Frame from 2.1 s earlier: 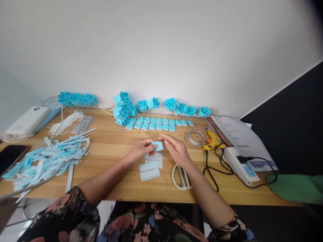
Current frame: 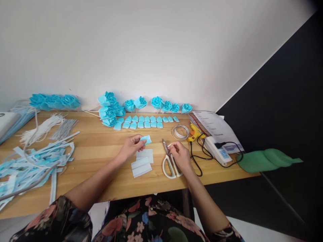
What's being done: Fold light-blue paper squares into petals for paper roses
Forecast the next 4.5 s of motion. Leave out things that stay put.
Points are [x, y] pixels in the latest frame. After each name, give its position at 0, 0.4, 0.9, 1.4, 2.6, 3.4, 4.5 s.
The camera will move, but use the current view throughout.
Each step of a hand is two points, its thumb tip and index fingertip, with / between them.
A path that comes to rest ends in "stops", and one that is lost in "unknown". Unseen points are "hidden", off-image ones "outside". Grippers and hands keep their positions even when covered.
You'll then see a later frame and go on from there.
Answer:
thin small stick: [170, 146] [156, 143] [150, 143] [150, 145] hidden [169, 143] [173, 143]
left hand: [148, 141]/[144, 145] [151, 144]/[146, 149] [149, 144]/[146, 148] [149, 143]/[146, 148] [151, 146]/[150, 148] [148, 142]/[144, 146] [150, 144]/[148, 149]
right hand: [171, 146]/[169, 148] [162, 146]/[156, 143] [154, 145]/[147, 143] [154, 147]/[147, 145] [154, 142]/[152, 133] [171, 146]/[168, 145] [174, 146]/[171, 144]

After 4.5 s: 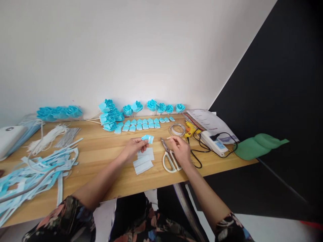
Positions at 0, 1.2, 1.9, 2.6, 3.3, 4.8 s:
light-blue folded paper petal: [148, 139] [151, 144] [156, 150] [158, 147] [151, 144] [153, 148]
thin small stick: [170, 138] [158, 144] hidden hidden [166, 142] [159, 143]
left hand: [149, 141]/[148, 147] [153, 146]/[150, 154] [156, 151]/[151, 158] [157, 153]/[152, 156] [153, 145]/[149, 148] [155, 146]/[151, 154]
right hand: [171, 141]/[168, 140] [160, 150]/[155, 147] [158, 152]/[156, 140] [158, 151]/[157, 140] [167, 144]/[165, 144] [164, 145]/[159, 142]

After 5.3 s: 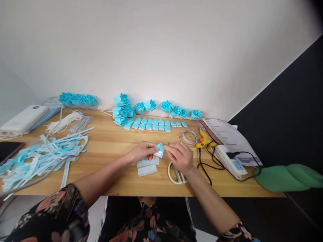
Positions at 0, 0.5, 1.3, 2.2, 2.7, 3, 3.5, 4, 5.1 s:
left hand: [161, 148]/[156, 156] [161, 148]/[157, 155] [159, 144]/[154, 153] [160, 147]/[156, 149] [159, 145]/[155, 147] [157, 144]/[154, 146] [157, 147]/[154, 149] [157, 143]/[155, 146] [155, 145]/[154, 147]
right hand: [169, 151]/[163, 146] [167, 151]/[161, 147] [164, 152]/[159, 145] [162, 153]/[158, 141] [164, 144]/[160, 142] [158, 144]/[158, 147] [158, 147]/[158, 149] [160, 145]/[160, 148] [161, 145]/[160, 148]

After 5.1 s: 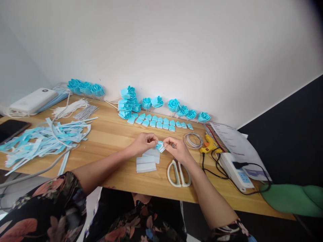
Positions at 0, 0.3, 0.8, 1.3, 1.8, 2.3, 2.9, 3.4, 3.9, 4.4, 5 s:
light-blue folded paper petal: [160, 146] [161, 149] [160, 141] [162, 141] [161, 142] [162, 139] [163, 141] [162, 139] [164, 143] [182, 125] [179, 129]
right hand: [164, 144]/[163, 146] [162, 145]/[162, 148] [164, 142]/[164, 145] [162, 144]/[163, 147] [163, 145]/[164, 147] [164, 143]/[167, 147] [163, 146]/[163, 148] [168, 139]/[167, 143] [166, 141]/[164, 138] [188, 125]/[187, 122] [182, 128]/[180, 125]

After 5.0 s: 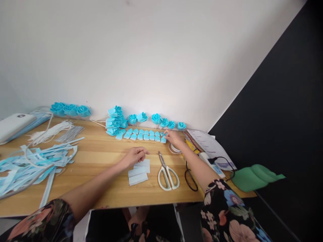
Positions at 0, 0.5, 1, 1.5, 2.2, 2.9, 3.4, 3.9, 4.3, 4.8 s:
pale blue creased paper square: [137, 177] [137, 177] [137, 177] [137, 177] [137, 176] [143, 157] [142, 147] [142, 142] [142, 143] [144, 147]
left hand: [147, 152]/[148, 156] [147, 154]/[148, 156] [146, 154]/[148, 157] [144, 148]/[146, 151] [145, 149]/[146, 152] [143, 141]/[149, 149] [145, 145]/[145, 148] [144, 139]/[145, 146] [145, 143]/[144, 142] [146, 147]/[146, 142]
right hand: [165, 137]/[163, 135] [166, 142]/[166, 139] [165, 142]/[165, 142] [164, 141]/[161, 141] [143, 169]/[143, 167] [150, 154]/[148, 150] [151, 142]/[148, 137] [153, 145]/[150, 137] [155, 143]/[151, 135] [149, 146]/[148, 136]

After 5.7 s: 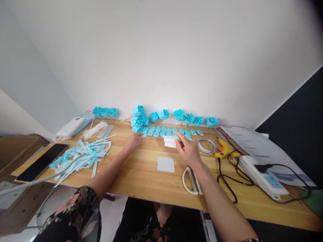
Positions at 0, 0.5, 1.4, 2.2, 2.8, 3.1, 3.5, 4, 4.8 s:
left hand: [140, 137]/[143, 134] [141, 136]/[143, 134] [147, 133]/[145, 131] [153, 135]/[151, 134] [158, 136]/[155, 134] [169, 138]/[170, 145] [171, 141]/[172, 143] [167, 142]/[165, 146] [169, 144]/[167, 150]
right hand: [177, 140]/[173, 132] [177, 141]/[173, 132] [178, 140]/[175, 131] [181, 138]/[178, 129] [182, 138]/[179, 129] [181, 138]/[179, 129] [178, 140]/[176, 130] [180, 146]/[175, 140] [175, 144]/[175, 145]

